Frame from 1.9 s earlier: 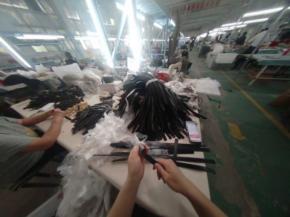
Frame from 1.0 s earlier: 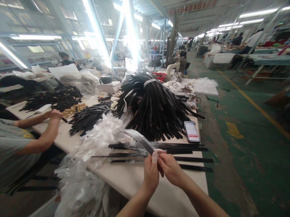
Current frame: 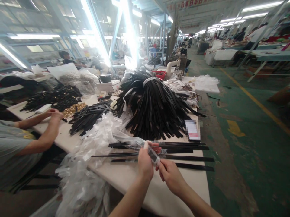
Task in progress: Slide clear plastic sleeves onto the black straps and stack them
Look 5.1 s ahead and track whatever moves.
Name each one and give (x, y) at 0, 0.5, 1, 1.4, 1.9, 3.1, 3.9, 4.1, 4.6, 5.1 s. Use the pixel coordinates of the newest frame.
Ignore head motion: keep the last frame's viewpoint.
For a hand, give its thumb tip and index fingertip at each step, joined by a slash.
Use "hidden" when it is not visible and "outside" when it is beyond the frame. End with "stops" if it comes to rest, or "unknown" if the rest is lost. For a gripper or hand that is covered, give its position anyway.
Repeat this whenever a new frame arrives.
black strap: (159, 165) (158, 157) (158, 157) (157, 160) (164, 151) (162, 147) (153, 152) stops
clear plastic sleeve: (147, 149) (145, 147) (148, 148) (147, 151) (163, 151) (162, 147) (153, 152) stops
black strap: hidden hidden hidden hidden hidden hidden (164, 100) (164, 102) (163, 109) (158, 140)
clear plastic sleeve: hidden hidden hidden hidden hidden hidden hidden hidden (121, 129) (140, 132)
left hand: (151, 147)/(156, 148) (152, 148)/(155, 149) (143, 144)/(147, 144) (142, 145)/(146, 144) (143, 154)/(141, 148) (147, 154)/(152, 143) (136, 160)/(140, 150) (132, 157)/(137, 148) (124, 135)/(128, 135) (141, 131)/(141, 133)
right hand: (158, 161)/(158, 171) (158, 159)/(157, 167) (157, 159)/(158, 168) (156, 160)/(157, 168) (171, 155)/(172, 161) (177, 149)/(175, 150) (173, 115)/(175, 114) (172, 115)/(175, 112) (176, 133)/(170, 128) (147, 145)/(148, 139)

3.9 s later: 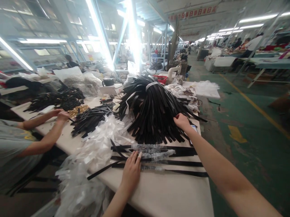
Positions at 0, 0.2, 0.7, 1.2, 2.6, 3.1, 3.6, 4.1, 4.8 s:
black strap: (167, 104) (167, 106) (168, 113) (162, 144) (166, 152) (169, 154) (170, 156) (171, 159) (157, 164)
clear plastic sleeve: hidden hidden (125, 132) (145, 135) (153, 158) (149, 152) (150, 152) (145, 148) (132, 142)
left hand: (138, 163)/(143, 153) (135, 160)/(139, 151) (127, 138)/(131, 138) (145, 134)/(145, 135) (149, 150)/(152, 151) (151, 150)/(153, 151) (151, 150)/(152, 150) (148, 146)/(150, 148) (139, 143)/(141, 145)
right hand: (175, 118)/(177, 118) (175, 119)/(177, 116) (180, 137)/(174, 131) (151, 147)/(152, 142) (152, 159)/(154, 165) (154, 159)/(156, 167) (155, 154)/(156, 161) (155, 156)/(152, 161) (151, 162)/(152, 170)

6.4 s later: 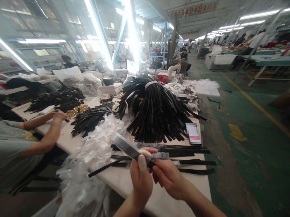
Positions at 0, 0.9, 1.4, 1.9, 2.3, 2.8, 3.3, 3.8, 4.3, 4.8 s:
black strap: (151, 163) (145, 147) (142, 148) (141, 150) (142, 150) (139, 144) (146, 139) (145, 148) (154, 147) (152, 145)
clear plastic sleeve: (125, 145) (138, 143) (140, 148) (141, 150) (142, 150) (139, 144) (146, 139) (142, 165) (149, 148) (150, 145)
left hand: (143, 158)/(152, 158) (145, 145)/(152, 143) (150, 146)/(157, 148) (146, 144)/(151, 147) (156, 150)/(162, 154) (155, 147)/(157, 154) (138, 131)/(145, 131) (155, 136)/(154, 145) (147, 151)/(150, 144) (139, 153)/(144, 152)
right hand: (154, 167)/(153, 177) (155, 157)/(155, 167) (157, 155)/(157, 163) (159, 157)/(159, 165) (157, 159)/(157, 167) (158, 146)/(152, 154) (145, 145)/(144, 149) (165, 118)/(160, 122) (206, 131)/(200, 133) (186, 135)/(186, 132)

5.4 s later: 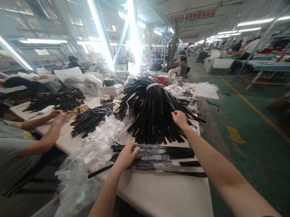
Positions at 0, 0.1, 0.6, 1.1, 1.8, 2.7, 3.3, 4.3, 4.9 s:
black strap: (166, 102) (166, 102) (161, 117) (165, 142) (174, 185) (172, 195) (173, 204) (177, 206) (178, 205)
clear plastic sleeve: hidden hidden hidden (121, 123) (130, 123) (142, 136) (140, 142) (143, 142) (144, 137)
left hand: (139, 150)/(139, 148) (134, 153)/(136, 150) (132, 148)/(133, 146) (125, 128)/(125, 124) (132, 129)/(132, 130) (150, 150)/(146, 148) (150, 147)/(149, 150) (152, 148)/(152, 152) (155, 149)/(155, 154)
right hand: (173, 112)/(173, 115) (174, 112)/(173, 115) (171, 153)/(172, 157) (171, 168)/(171, 165) (163, 153)/(161, 154) (153, 152)/(154, 152) (155, 156)/(153, 161) (153, 157)/(150, 165) (152, 157)/(151, 167)

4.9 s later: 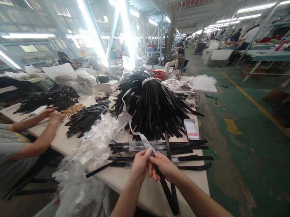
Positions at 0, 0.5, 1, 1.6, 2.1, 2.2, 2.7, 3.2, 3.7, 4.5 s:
black strap: (175, 205) (162, 200) (161, 180) (153, 177) (151, 174) (148, 172) (149, 170) (150, 169) (152, 167) (155, 165)
clear plastic sleeve: (140, 136) (121, 130) (129, 137) (122, 144) (124, 140) (112, 142) (127, 146) (130, 144) (135, 142) (144, 144)
left hand: (151, 148)/(151, 153) (124, 141)/(125, 143) (136, 153)/(138, 155) (132, 156)/(136, 157) (130, 152)/(137, 156) (131, 158)/(139, 164) (138, 156)/(145, 161) (139, 152)/(145, 151) (141, 151)/(147, 152) (147, 147)/(149, 147)
right hand: (148, 156)/(147, 166) (142, 173)/(141, 175) (142, 166)/(142, 174) (143, 170)/(143, 183) (143, 173)/(145, 188) (143, 175)/(144, 189) (144, 169)/(144, 183) (146, 168)/(147, 183) (150, 165)/(149, 179) (153, 162)/(152, 174)

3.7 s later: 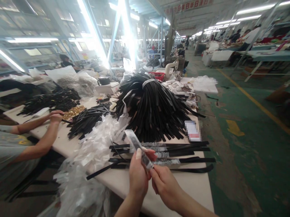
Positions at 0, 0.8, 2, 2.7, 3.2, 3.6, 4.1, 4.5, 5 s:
black strap: (153, 169) (156, 167) (155, 168) (162, 154) (162, 153) (162, 154) (158, 154) stops
clear plastic sleeve: (136, 143) (145, 146) (150, 156) (162, 154) (162, 153) (164, 154) (159, 154) stops
black strap: hidden hidden hidden hidden hidden hidden (163, 99) (162, 93) (163, 90)
left hand: (142, 153)/(148, 153) (148, 149)/(150, 149) (146, 143)/(148, 143) (119, 152)/(118, 151) (161, 160)/(161, 151) (160, 158)/(159, 150) (157, 163)/(158, 150) (156, 162)/(152, 150) (120, 131)/(116, 129)
right hand: (150, 167)/(150, 181) (153, 164)/(153, 176) (155, 166)/(156, 178) (175, 156)/(177, 161) (167, 153)/(171, 158) (174, 151)/(175, 153) (169, 109)/(172, 108) (167, 101)/(168, 96) (170, 97)/(168, 97)

